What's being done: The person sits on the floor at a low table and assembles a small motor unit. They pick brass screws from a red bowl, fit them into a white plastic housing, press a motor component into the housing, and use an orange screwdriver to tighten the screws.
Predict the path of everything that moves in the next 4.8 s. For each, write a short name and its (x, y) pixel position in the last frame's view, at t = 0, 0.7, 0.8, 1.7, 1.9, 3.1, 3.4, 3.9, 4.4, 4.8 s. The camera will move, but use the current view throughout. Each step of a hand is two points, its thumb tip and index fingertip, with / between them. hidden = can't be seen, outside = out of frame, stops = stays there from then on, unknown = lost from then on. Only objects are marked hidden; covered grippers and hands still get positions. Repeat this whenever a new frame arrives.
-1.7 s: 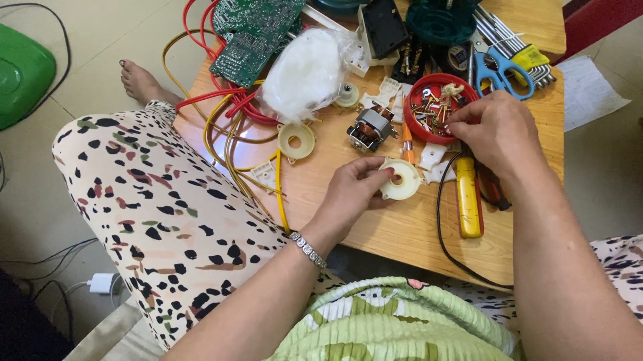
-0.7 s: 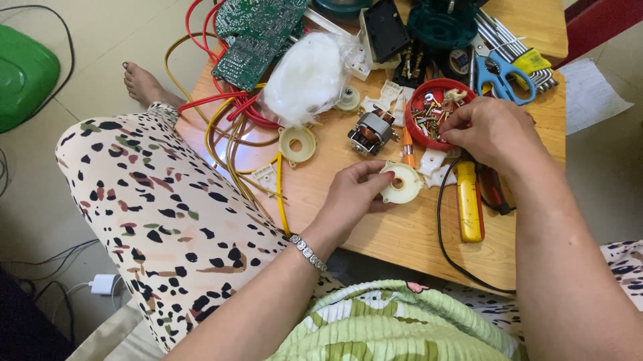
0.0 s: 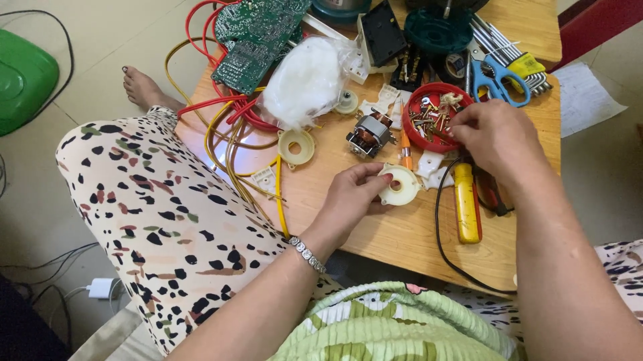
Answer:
white round plastic housing: (398, 186) (395, 188) (394, 188) (394, 187) (393, 187) (393, 182) (392, 177) (394, 173) (387, 174) (387, 173)
small screw: (448, 130) (396, 173) (392, 174) (396, 167) (395, 166) (398, 166) (416, 156) (405, 157) (379, 171) (382, 168)
left hand: (386, 178)/(387, 170) (378, 182)/(387, 159) (375, 184)/(389, 160) (388, 164)/(390, 165) (388, 166)/(389, 167) (388, 166)/(390, 166) (386, 174)/(384, 144) (387, 185)/(385, 139) stops
right hand: (456, 133)/(456, 130) (409, 181)/(406, 175) (404, 182)/(401, 175) (409, 173)/(408, 170) (407, 170)/(407, 167) (411, 172)/(408, 164) (430, 163)/(428, 153) (415, 165)/(411, 153) (386, 176)/(384, 167) (388, 171)/(386, 165)

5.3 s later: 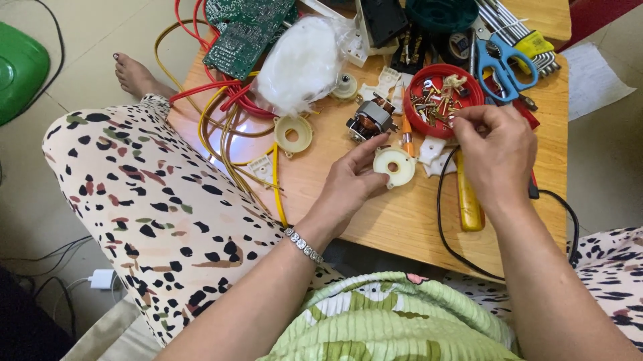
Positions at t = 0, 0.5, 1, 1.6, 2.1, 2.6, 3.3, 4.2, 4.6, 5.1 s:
small screw: hidden hidden hidden hidden hidden (461, 99) (414, 155) (401, 159) (404, 157) (401, 152)
right hand: (461, 121)/(461, 121) (480, 110)/(468, 101) (465, 101)/(468, 104) (456, 105)/(454, 104) (455, 105)/(456, 105) (468, 108)/(470, 98) (422, 160)/(421, 153) (408, 163)/(406, 153) (409, 162)/(410, 150) (406, 157)/(402, 144)

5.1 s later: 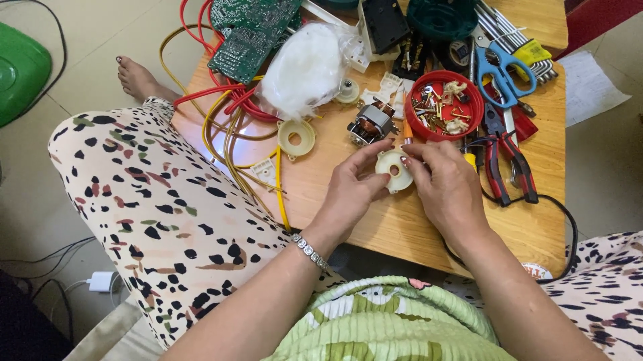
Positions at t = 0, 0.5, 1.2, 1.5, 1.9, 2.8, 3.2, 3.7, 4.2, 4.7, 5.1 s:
white round plastic housing: (394, 170) (394, 170) (393, 171) (392, 170) (390, 173) (395, 187) (394, 183) (393, 177) stops
small screw: (403, 156) (402, 156) (402, 156) (402, 156) (401, 162) (391, 166) (392, 164) (399, 163) (395, 160) (402, 154) (392, 164)
left hand: (387, 178)/(388, 141) (387, 178)/(388, 141) (388, 177)/(387, 141) (389, 176)/(385, 142) (385, 178)/(384, 143) (396, 184)/(394, 159) (388, 174)/(392, 158) (388, 169)/(389, 151) (388, 170)/(390, 149) (382, 166)/(386, 147) (380, 167)/(384, 147)
right hand: (408, 162)/(403, 148) (408, 163)/(403, 152) (408, 164)/(399, 152) (409, 165)/(405, 152) (407, 168)/(408, 163) (394, 168)/(393, 157) (395, 165)/(400, 154) (405, 169)/(405, 155) (397, 167)/(404, 157) (407, 160)/(409, 148) (398, 171)/(395, 160)

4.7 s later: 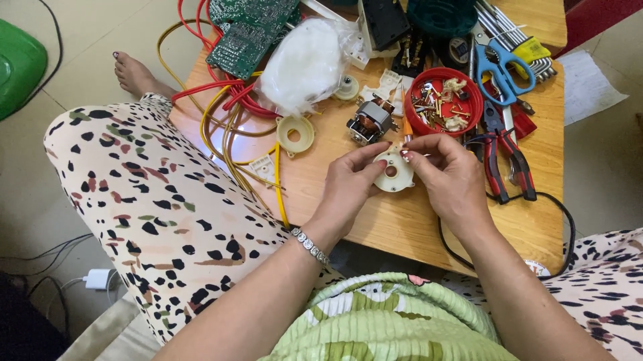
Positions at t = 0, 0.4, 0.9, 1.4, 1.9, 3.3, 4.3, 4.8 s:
small screw: (403, 150) (393, 160) (389, 164) (391, 160) (393, 158) (393, 156) (395, 154) hidden
right hand: (407, 157)/(410, 145) (398, 168)/(396, 157) (393, 171)/(393, 165) (393, 165)/(398, 160) (394, 161)/(403, 155) (399, 162)/(396, 153) (398, 161)/(404, 155) (390, 168)/(403, 136)

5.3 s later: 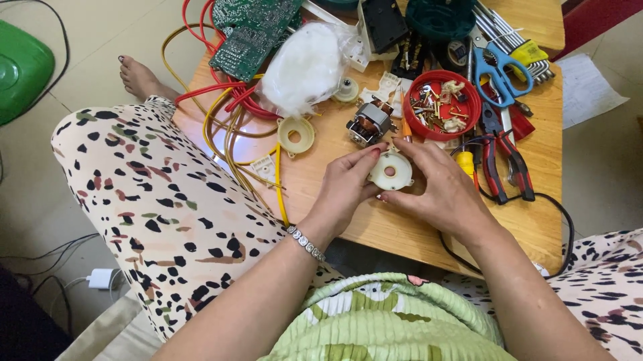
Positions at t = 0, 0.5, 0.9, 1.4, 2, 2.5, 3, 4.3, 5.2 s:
white round plastic housing: (390, 170) (389, 173) (390, 176) (391, 169) (393, 169) (389, 166) (392, 155) (404, 151) (406, 149)
left hand: (375, 152)/(382, 143) (374, 153)/(382, 146) (375, 158)/(382, 151) (377, 158)/(382, 144) (384, 165)/(391, 146) (390, 168)/(391, 142) (391, 157)/(391, 130) (368, 165)/(378, 143) (384, 170)/(383, 144)
right hand: (383, 201)/(397, 143) (377, 200)/(390, 144) (378, 200)/(393, 146) (380, 194)/(398, 139) (379, 194)/(397, 138) (383, 192)/(396, 140) (386, 180)/(403, 129) (392, 170)/(417, 121) (396, 172)/(419, 117)

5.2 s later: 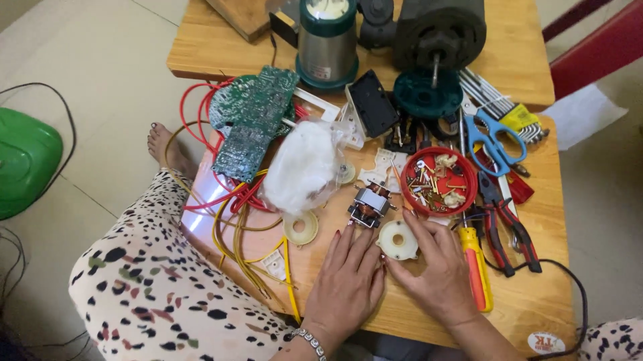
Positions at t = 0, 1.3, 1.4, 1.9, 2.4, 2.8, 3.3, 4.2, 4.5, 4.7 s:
white round plastic housing: (398, 240) (397, 253) (397, 251) (395, 247) (395, 245) (397, 246) (397, 248) (405, 250) (405, 250) (411, 248)
small electric motor with copper coils: (370, 205) (370, 205) (370, 205) (370, 205) (370, 205) (370, 205) (370, 205) (375, 213) (373, 213) (368, 232)
left hand: (383, 269)/(379, 244) (382, 287)/(378, 264) (383, 286)/(379, 264) (385, 282)/(380, 261) (382, 277)/(380, 260) (376, 278)/(380, 269) (371, 270)/(366, 260) (394, 222)/(364, 193) (393, 226)/(367, 200) (393, 249)/(366, 212)
right hand: (391, 261)/(407, 212) (388, 271)/(408, 230) (389, 270)/(407, 229) (385, 268)/(393, 231) (385, 268)/(391, 229) (388, 267)/(395, 227) (388, 268)/(397, 225) (393, 272)/(412, 224) (391, 271)/(410, 222) (396, 268)/(420, 222)

